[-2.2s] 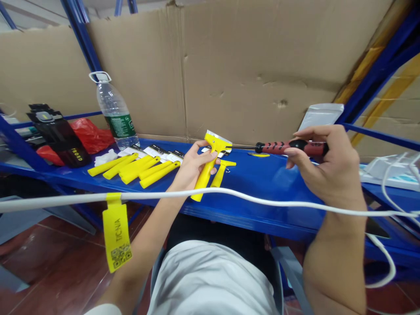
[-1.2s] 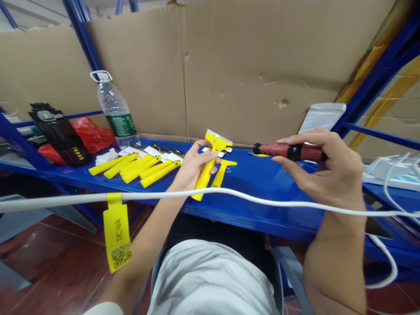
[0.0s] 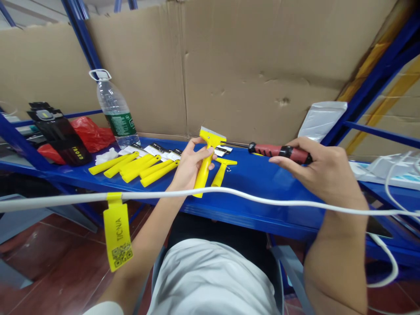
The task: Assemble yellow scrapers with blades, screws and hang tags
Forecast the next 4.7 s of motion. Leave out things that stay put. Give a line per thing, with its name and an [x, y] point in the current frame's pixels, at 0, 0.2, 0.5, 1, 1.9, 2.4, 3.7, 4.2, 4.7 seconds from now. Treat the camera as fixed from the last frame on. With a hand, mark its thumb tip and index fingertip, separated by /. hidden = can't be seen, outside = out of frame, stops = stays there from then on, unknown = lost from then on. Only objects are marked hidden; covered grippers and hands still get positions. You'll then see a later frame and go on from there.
red and black screwdriver: [273, 151] [274, 151] [275, 151] [284, 148] [288, 148] [290, 147] [286, 150] stops
left hand: [219, 149]/[206, 140] [219, 150]/[207, 141] [219, 150]/[207, 141] [224, 153]/[211, 143] [225, 154]/[214, 143] [225, 154]/[213, 143] stops
right hand: [269, 160]/[284, 153] [269, 157]/[288, 144] [269, 160]/[289, 149] [277, 159]/[300, 132] [277, 157]/[298, 137] [280, 156]/[301, 134] [277, 151]/[293, 147] [284, 148]/[297, 145] [277, 161]/[287, 146]

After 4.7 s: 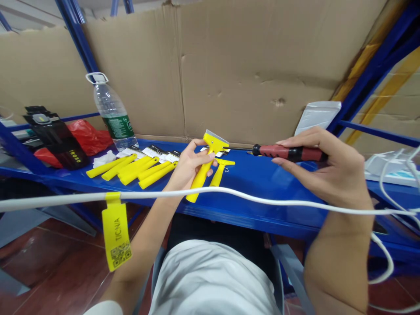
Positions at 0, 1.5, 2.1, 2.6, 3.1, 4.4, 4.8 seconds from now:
red and black screwdriver: [280, 152] [282, 153] [284, 152] [318, 136] [298, 149] [285, 154] [282, 153]
left hand: [221, 155]/[207, 145] [222, 156]/[208, 146] [222, 157]/[208, 146] [214, 150]/[204, 141] [220, 154]/[208, 143] [224, 158]/[211, 146] [223, 157]/[210, 148]
right hand: [273, 161]/[282, 147] [272, 154]/[286, 150] [277, 149]/[286, 151] [329, 127]/[329, 130] [298, 144]/[307, 140] [278, 151]/[294, 147] [274, 153]/[290, 147]

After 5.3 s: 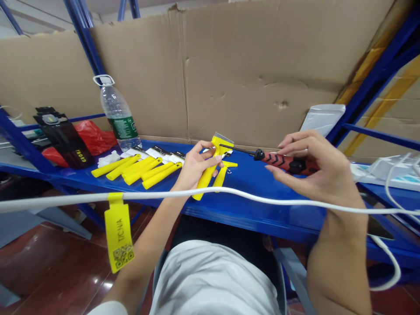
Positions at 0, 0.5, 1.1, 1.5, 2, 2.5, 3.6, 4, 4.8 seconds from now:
red and black screwdriver: [278, 160] [280, 156] [280, 154] [275, 154] [274, 147] [274, 156] stops
right hand: [268, 169]/[281, 157] [271, 161]/[277, 151] [271, 162]/[285, 150] [273, 165]/[299, 147] [271, 159]/[293, 139] [274, 159]/[290, 145] [264, 169]/[283, 159] [266, 164]/[281, 160] [266, 165]/[275, 150]

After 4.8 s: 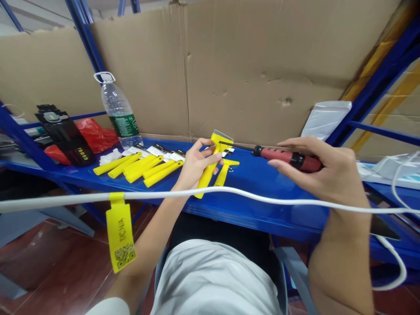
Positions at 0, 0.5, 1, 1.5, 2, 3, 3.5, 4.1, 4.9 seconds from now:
right hand: [270, 163]/[279, 148] [271, 161]/[275, 150] [266, 168]/[277, 148] [267, 167]/[275, 149] [267, 168]/[276, 152] [270, 163]/[277, 151] [267, 165]/[276, 151] [266, 168]/[275, 151] [272, 166]/[274, 156]

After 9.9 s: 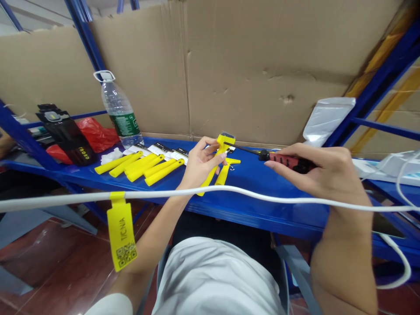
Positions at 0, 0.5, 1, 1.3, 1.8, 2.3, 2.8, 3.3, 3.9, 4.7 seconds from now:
yellow scraper with metal blade: [217, 160] [217, 160] [218, 160] [218, 160] [217, 159] [218, 159] [218, 158] [218, 157] [218, 155] [205, 149]
red and black screwdriver: [281, 160] [281, 160] [281, 162] [282, 161] [279, 162] [279, 163] [278, 166] [279, 173] [280, 175] [281, 176]
left hand: [233, 155]/[217, 147] [233, 155]/[218, 147] [233, 156]/[218, 148] [233, 156]/[220, 149] [233, 155]/[220, 149] [234, 155]/[221, 148] [234, 155]/[221, 149] [233, 156]/[221, 150] [227, 162]/[213, 154] [212, 144]/[199, 131]
right hand: [267, 164]/[276, 160] [267, 165]/[272, 158] [266, 167]/[273, 160] [268, 166]/[279, 158] [266, 165]/[271, 161] [268, 164]/[269, 169] [267, 164]/[273, 177] [267, 169]/[280, 185] unknown

